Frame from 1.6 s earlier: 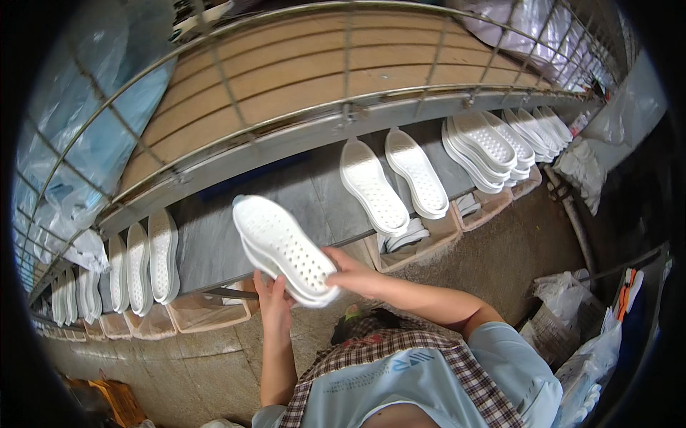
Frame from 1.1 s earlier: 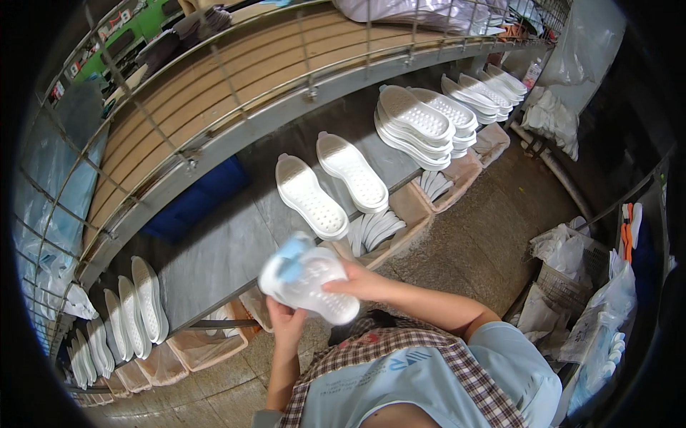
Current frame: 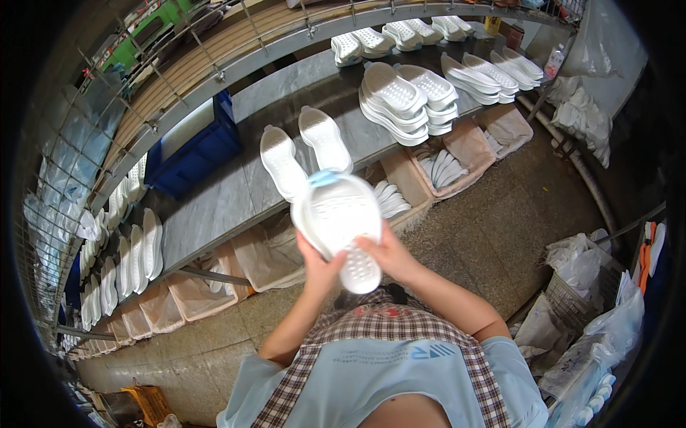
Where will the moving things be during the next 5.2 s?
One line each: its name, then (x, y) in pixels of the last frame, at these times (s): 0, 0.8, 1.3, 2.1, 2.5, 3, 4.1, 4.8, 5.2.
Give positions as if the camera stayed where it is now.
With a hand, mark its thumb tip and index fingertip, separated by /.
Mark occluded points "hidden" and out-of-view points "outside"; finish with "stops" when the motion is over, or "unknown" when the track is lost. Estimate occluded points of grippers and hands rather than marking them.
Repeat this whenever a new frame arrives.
stack of white soles with blue tips: (340, 227) (223, 199) stops
left hand: (342, 252)/(300, 219) (208, 200)/(218, 200) (186, 231)/(197, 240) (314, 297)/(307, 292) (394, 293)/(379, 284) (413, 259)/(401, 262) unknown
right hand: (357, 241)/(359, 217) (387, 299)/(386, 295) (418, 308)/(415, 307) (420, 318)/(419, 316) (434, 315)/(432, 318) (464, 269)/(466, 274) (502, 251)/(501, 250) stops

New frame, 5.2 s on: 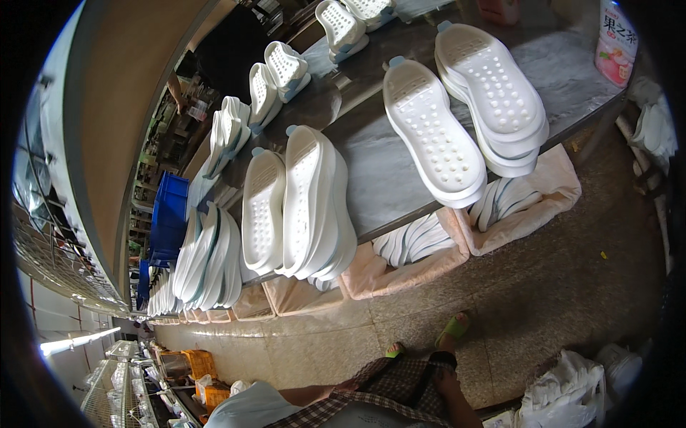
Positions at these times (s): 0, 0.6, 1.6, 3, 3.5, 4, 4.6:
left hand: (364, 374)/(360, 373) (347, 385)/(349, 383) (312, 409)/(317, 407) (237, 383)/(241, 384) (234, 367)/(240, 369) (232, 367)/(241, 373) (247, 373)/(256, 379)
right hand: (433, 377)/(444, 369) (421, 386)/(428, 382) (249, 363)/(252, 362) (196, 350)/(198, 350) (195, 339)/(196, 340) (226, 352)/(233, 349) (231, 356)/(240, 353)

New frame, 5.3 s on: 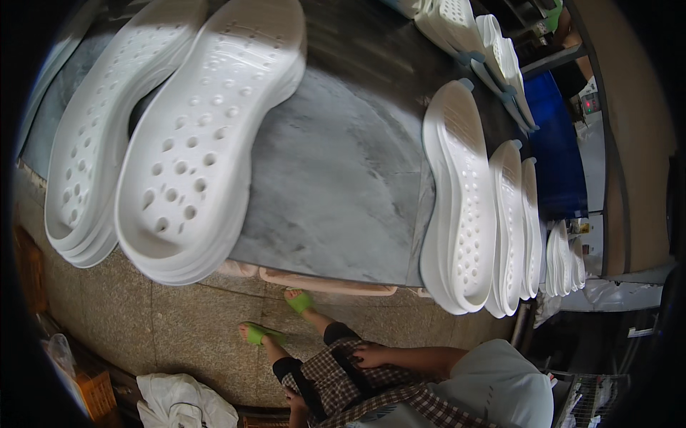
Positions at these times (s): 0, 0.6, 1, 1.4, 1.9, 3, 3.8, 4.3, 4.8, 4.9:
left hand: (303, 383)/(284, 392) (301, 387)/(286, 386) (302, 387)/(288, 385) (285, 393)/(282, 394) (255, 417)/(256, 419) (131, 353)/(135, 354) (86, 354)/(91, 358) (63, 343)/(63, 345) (42, 315)/(42, 317) unknown
right hand: (357, 366)/(355, 355) (365, 365)/(361, 354) (361, 360)/(356, 349) (344, 359)/(343, 346) (230, 393)/(226, 378) (91, 302)/(95, 291) unknown

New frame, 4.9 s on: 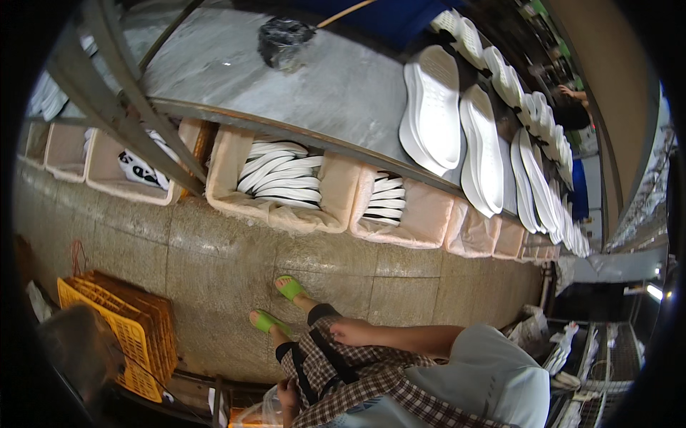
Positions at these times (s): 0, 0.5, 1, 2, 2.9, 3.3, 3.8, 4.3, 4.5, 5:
left hand: (293, 381)/(293, 382) (262, 382)/(261, 379) (269, 374)/(267, 374) (240, 380)/(241, 381) (109, 280)/(115, 283) (69, 267)/(74, 270) (49, 260)/(55, 265) unknown
right hand: (336, 339)/(334, 334) (325, 352)/(324, 348) (323, 345)/(322, 336) (238, 334)/(234, 324) (85, 231)/(91, 225) (39, 218)/(43, 212) unknown

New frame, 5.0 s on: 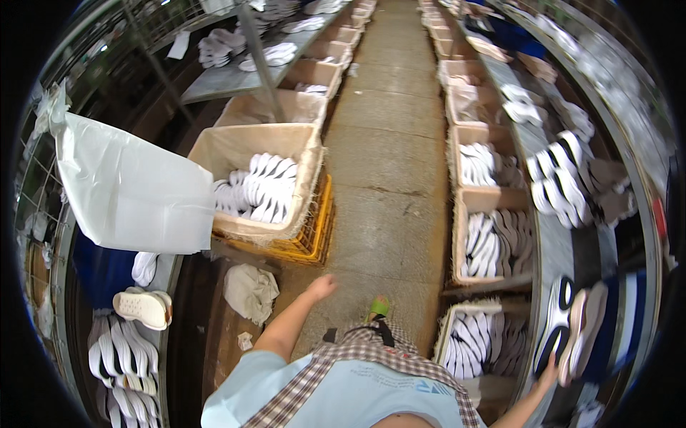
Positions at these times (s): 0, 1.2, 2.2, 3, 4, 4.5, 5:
black and white sole: (554, 324) (395, 101) (401, 37) (399, 12) (405, 1) outside outside
left hand: (336, 287)/(333, 283) (366, 110)/(358, 103) (375, 47)/(370, 47) (369, 12)/(364, 13) (369, 2)/(368, 5) outside outside
right hand: (552, 355)/(561, 355) (409, 109)/(408, 114) (413, 38)/(413, 40) (407, 11)/(407, 13) (411, 1)/(411, 3) outside outside

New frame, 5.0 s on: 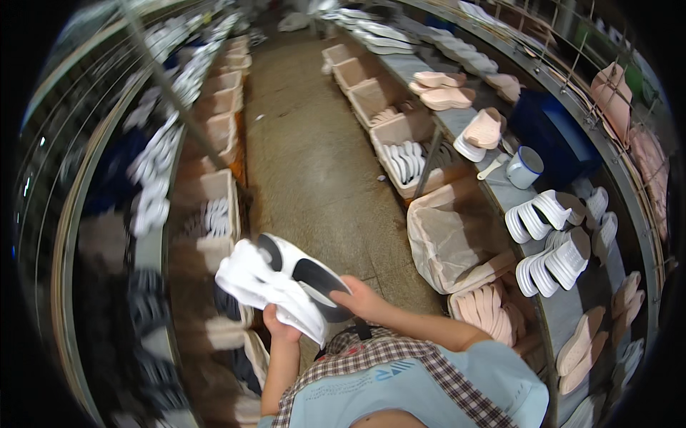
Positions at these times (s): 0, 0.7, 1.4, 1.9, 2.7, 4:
black and white sole: (305, 274) (299, 128) hidden hidden hidden hidden
stack of chunky white soles: (268, 290) (281, 106) (345, 98) (369, 111) (332, 104) hidden
pale pink sole: (485, 128) (485, 128) (408, 111) (350, 145) (330, 138) hidden
stack of white perforated soles: (468, 147) (468, 147) (468, 147) (468, 147) (390, 103) (264, 85)
left hand: (270, 306)/(281, 280) (272, 132)/(284, 128) (338, 121)/(347, 129) (349, 130)/(359, 137) (324, 128)/(333, 130) (264, 80)/(270, 80)
right hand: (329, 295)/(328, 288) (439, 117)/(452, 111) (416, 114)/(421, 120) (433, 125)/(443, 125) (395, 105)/(398, 103) (270, 64)/(272, 67)

